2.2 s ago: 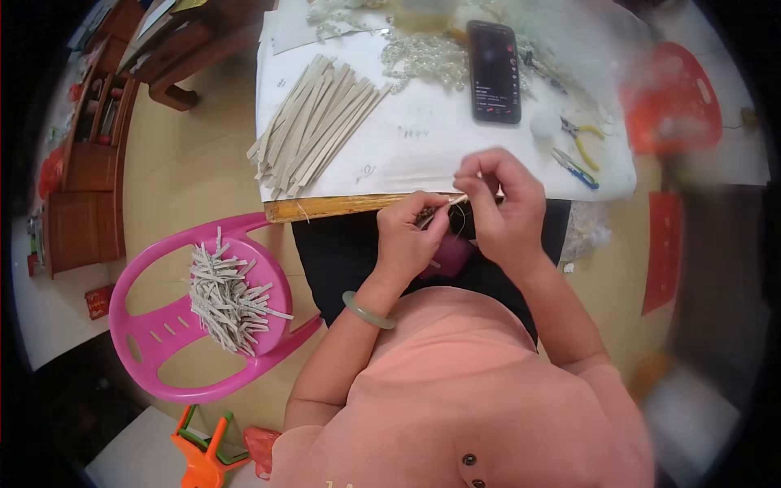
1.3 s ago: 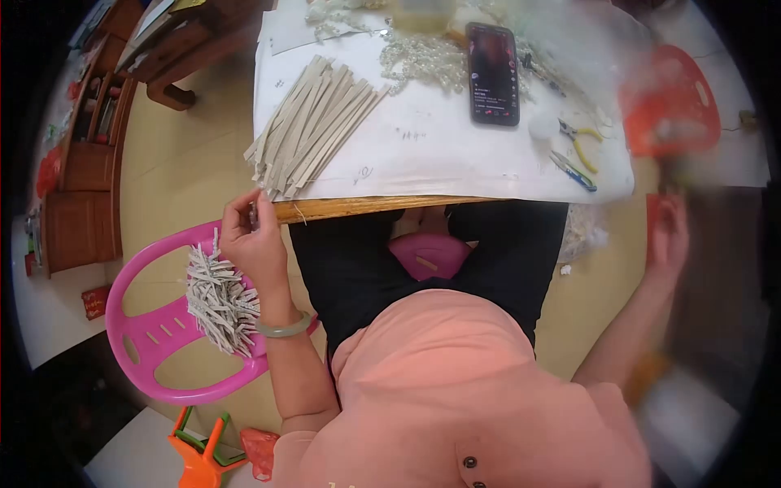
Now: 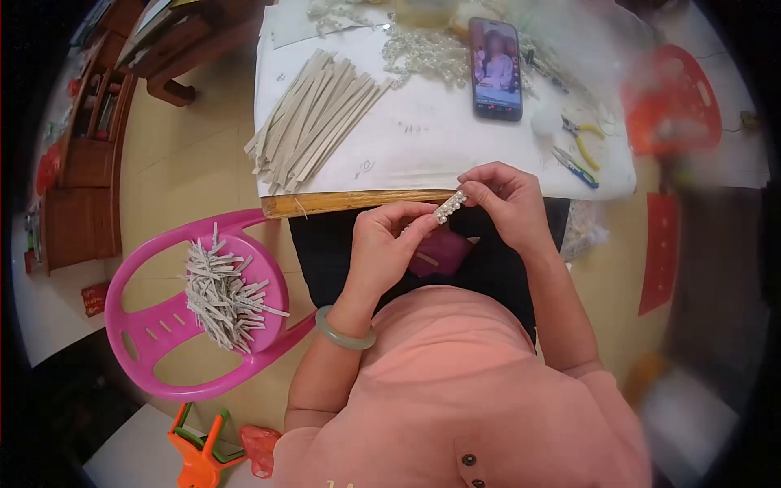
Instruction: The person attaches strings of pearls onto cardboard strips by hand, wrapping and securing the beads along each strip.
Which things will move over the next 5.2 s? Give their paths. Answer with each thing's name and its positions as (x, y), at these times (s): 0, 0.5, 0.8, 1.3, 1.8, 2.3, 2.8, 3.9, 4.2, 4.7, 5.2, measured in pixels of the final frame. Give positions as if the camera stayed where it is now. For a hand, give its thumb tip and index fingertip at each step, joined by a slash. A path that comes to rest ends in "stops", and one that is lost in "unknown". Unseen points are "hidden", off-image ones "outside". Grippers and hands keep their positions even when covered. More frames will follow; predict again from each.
right hand: (467, 186)/(462, 180) (465, 203)/(461, 194) (457, 202)/(453, 195) (456, 205)/(455, 197) (455, 205)/(454, 197) (455, 207)/(452, 199) (457, 203)/(454, 194) (466, 207)/(461, 196) (461, 211)/(456, 198) (461, 214)/(458, 204) (460, 218)/(459, 215)

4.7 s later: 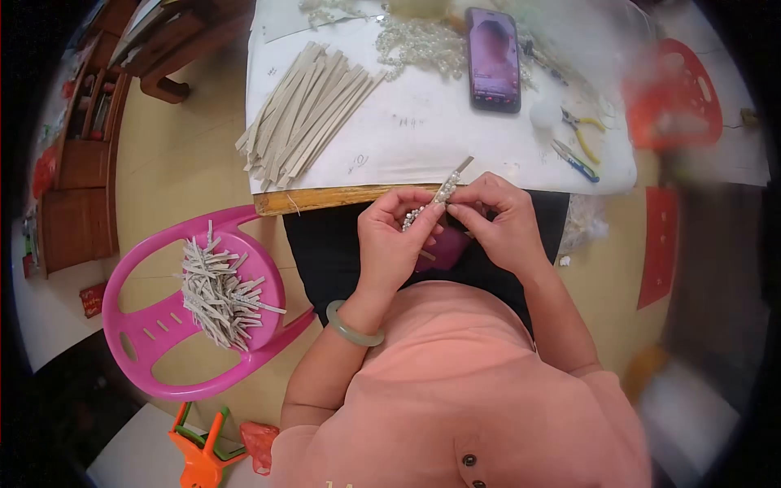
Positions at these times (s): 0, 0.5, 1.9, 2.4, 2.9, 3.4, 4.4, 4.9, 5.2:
cardboard strip with pearl string: (439, 198) (447, 204) (441, 194) (452, 216) (271, 175) (381, 173) (431, 192) (427, 176) (429, 175)
left hand: (438, 206)/(433, 197) (435, 213)/(435, 204) (432, 200)/(429, 190) (437, 219)/(437, 207) (269, 179)/(264, 166) (371, 180)/(369, 170) (421, 198)/(424, 194) (418, 186)/(419, 182) (421, 186)/(420, 181)
right hand: (458, 210)/(454, 199) (457, 214)/(456, 210) (508, 148)/(504, 124) (461, 201)/(454, 205) (630, 164)/(629, 164) (548, 169)/(545, 166) (500, 132)/(501, 128) (512, 85)/(516, 80) (517, 91)/(523, 86)

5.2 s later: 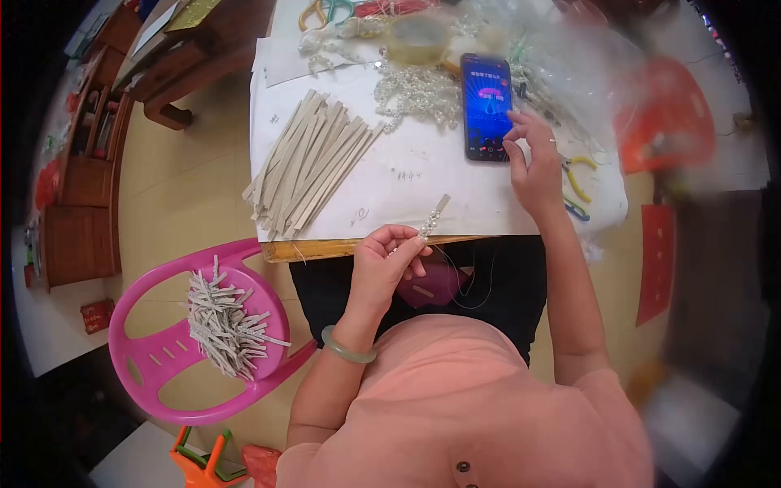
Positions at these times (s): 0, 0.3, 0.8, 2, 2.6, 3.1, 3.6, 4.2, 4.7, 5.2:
cardboard strip with pearl string: (426, 229) (427, 229) (426, 232) (439, 248) (431, 225) (436, 223) (448, 213) (372, 210) (419, 222) (418, 227)
left hand: (418, 240)/(417, 235) (419, 240)/(418, 235) (419, 240)/(419, 234) (427, 253)/(432, 250) (428, 226)/(427, 228) (430, 226)/(429, 229) (433, 223)/(432, 222) (358, 220)/(356, 215) (416, 230)/(414, 224) (416, 235)/(409, 228)
right hand: (510, 143)/(515, 138) (506, 156)/(511, 151) (500, 162)/(503, 158) (447, 248)/(443, 242) (433, 209)/(435, 219) (462, 215)/(469, 197) (437, 215)/(440, 216) (558, 204)/(553, 200) (438, 231)/(437, 225) (438, 234)/(434, 228)

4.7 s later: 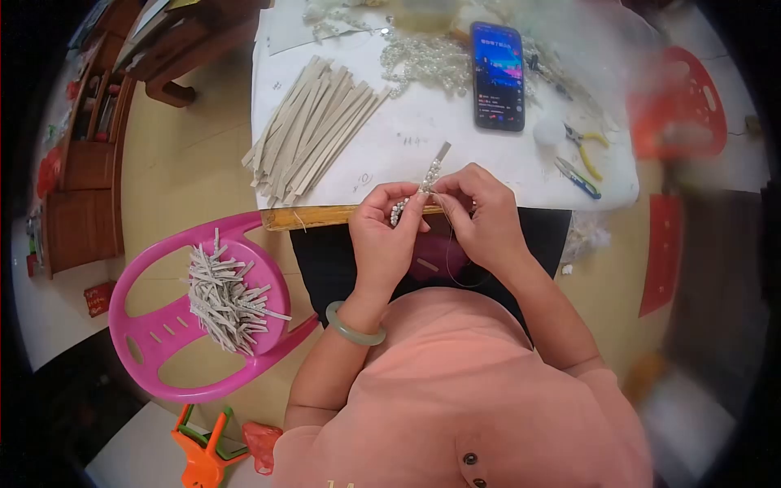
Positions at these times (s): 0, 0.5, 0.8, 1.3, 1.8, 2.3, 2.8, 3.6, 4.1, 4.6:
cardboard strip with pearl string: (425, 187) (424, 192) (435, 197) (436, 168) (429, 182) (436, 204) (464, 266) (457, 238) (294, 200) (425, 223)
left hand: (422, 195)/(419, 189) (422, 201)/(414, 193) (425, 207)/(420, 199) (430, 188)/(434, 173) (425, 196)/(428, 181) (429, 212)/(425, 203) (454, 253)/(451, 245) (448, 241)/(446, 234) (301, 210)/(301, 198) (420, 226)/(417, 212)
right hand: (445, 197)/(444, 190) (446, 199)/(441, 193) (446, 201)/(443, 196) (442, 171)/(434, 162) (439, 187)/(435, 177) (476, 195)/(456, 181) (471, 178)/(466, 183) (464, 222)/(463, 217) (649, 208)/(649, 206) (436, 204)/(434, 201)

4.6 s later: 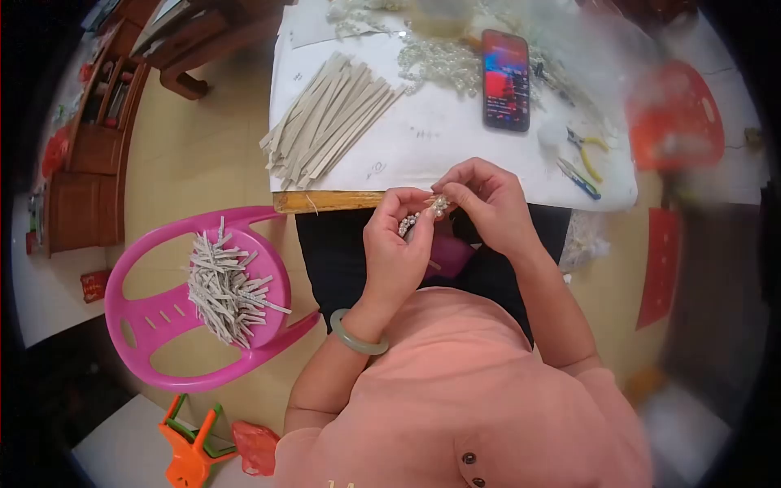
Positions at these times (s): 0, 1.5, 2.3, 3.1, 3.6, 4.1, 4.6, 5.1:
cardboard strip with pearl string: (437, 205) (438, 206) (450, 206) (448, 179) (443, 196) (455, 201) (444, 199) (444, 194)
left hand: (432, 207)/(430, 195) (439, 209)/(434, 200) (441, 219)/(443, 212) (437, 199)/(447, 189) (434, 211)/(442, 206) (448, 213)/(448, 195) (448, 201)/(447, 194) (447, 200)/(447, 193)
right hand: (448, 188)/(446, 186) (457, 211)/(455, 201) (461, 214)/(459, 210) (482, 183)/(483, 147) (459, 201)/(455, 196) (480, 178)/(480, 170) (456, 187)/(457, 178) (455, 187)/(456, 184)

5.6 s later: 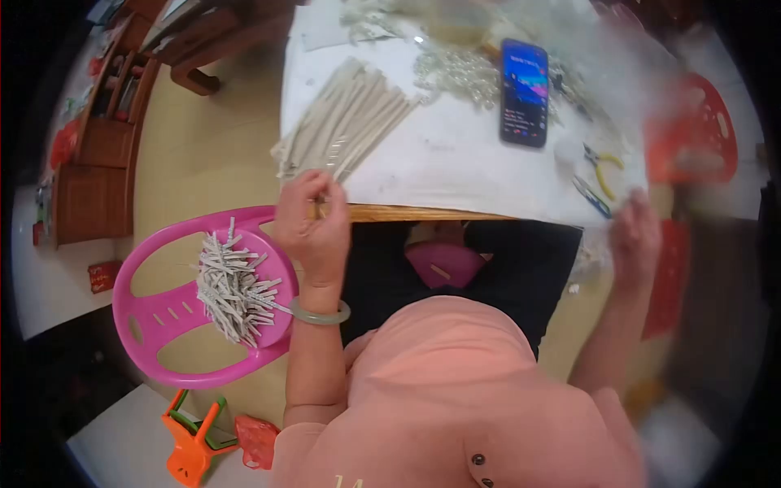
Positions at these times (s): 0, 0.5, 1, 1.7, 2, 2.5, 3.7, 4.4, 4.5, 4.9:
cardboard strip with pearl string: (330, 171) (422, 186) (463, 222) (459, 235) (458, 230) (461, 227) (445, 212) (452, 216) (453, 216) (460, 221)
left hand: (336, 185)/(332, 182) (406, 207)/(412, 200) (452, 236)/(451, 223) (449, 241)/(454, 230) (447, 241)/(454, 223) (448, 232)/(451, 225) (433, 226)/(441, 218) (445, 229)/(442, 220) (446, 230)/(443, 220) (449, 232)/(449, 225)
right hand: (642, 204)/(631, 195) (553, 209)/(552, 201) (477, 206)/(471, 200) (476, 206)/(471, 200) (476, 204)/(470, 197) (473, 206)/(467, 200) (465, 233)/(461, 226) stops

